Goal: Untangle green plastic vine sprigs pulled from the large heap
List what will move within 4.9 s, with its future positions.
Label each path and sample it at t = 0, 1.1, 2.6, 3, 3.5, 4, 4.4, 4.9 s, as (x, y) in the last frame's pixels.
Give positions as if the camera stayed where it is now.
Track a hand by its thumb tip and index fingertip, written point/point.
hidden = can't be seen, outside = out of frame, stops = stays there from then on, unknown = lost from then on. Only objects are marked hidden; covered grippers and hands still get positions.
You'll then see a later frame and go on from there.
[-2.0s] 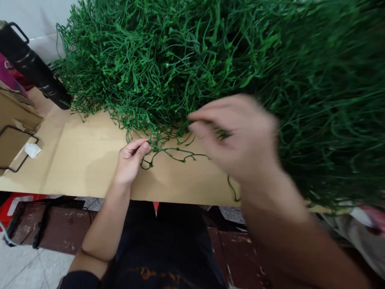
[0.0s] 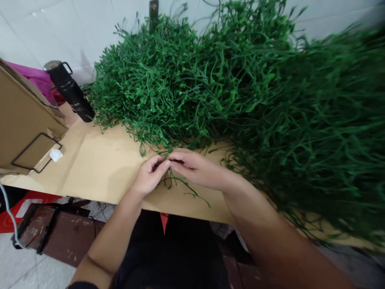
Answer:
curled green plastic vine sprig: (167, 177) (159, 170) (158, 168) (161, 167) (151, 169) (156, 168) (155, 169) (143, 163)
branched green plastic vine sprig: (188, 187) (183, 177) hidden (185, 180) (179, 177) (180, 172) (166, 166) hidden
left hand: (171, 160)/(163, 169) (162, 159)/(160, 157) (165, 155)/(161, 155) (169, 155)/(163, 158) (148, 145)/(146, 153) (158, 149)/(157, 153) (159, 152)/(158, 154) (138, 146)/(140, 148)
right hand: (168, 163)/(171, 170) (169, 156)/(169, 163) (168, 158)/(167, 156) (168, 161)/(176, 168) (193, 176)/(196, 191) unknown

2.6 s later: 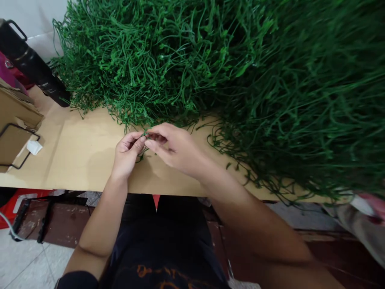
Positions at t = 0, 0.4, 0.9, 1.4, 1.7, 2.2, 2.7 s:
curled green plastic vine sprig: (142, 153) (145, 152) (136, 154) (141, 153) (140, 154) (128, 149) (119, 155)
branched green plastic vine sprig: hidden (169, 163) (164, 160) (165, 154) (151, 150) hidden hidden
left hand: (148, 138)/(145, 138) (152, 138)/(147, 142) (130, 128)/(129, 137) (141, 132)/(140, 136) (142, 135)/(142, 138) (121, 130)/(123, 133) (111, 133)/(111, 137)
right hand: (151, 141)/(151, 139) (152, 144)/(160, 150) (172, 158)/(176, 175) unknown

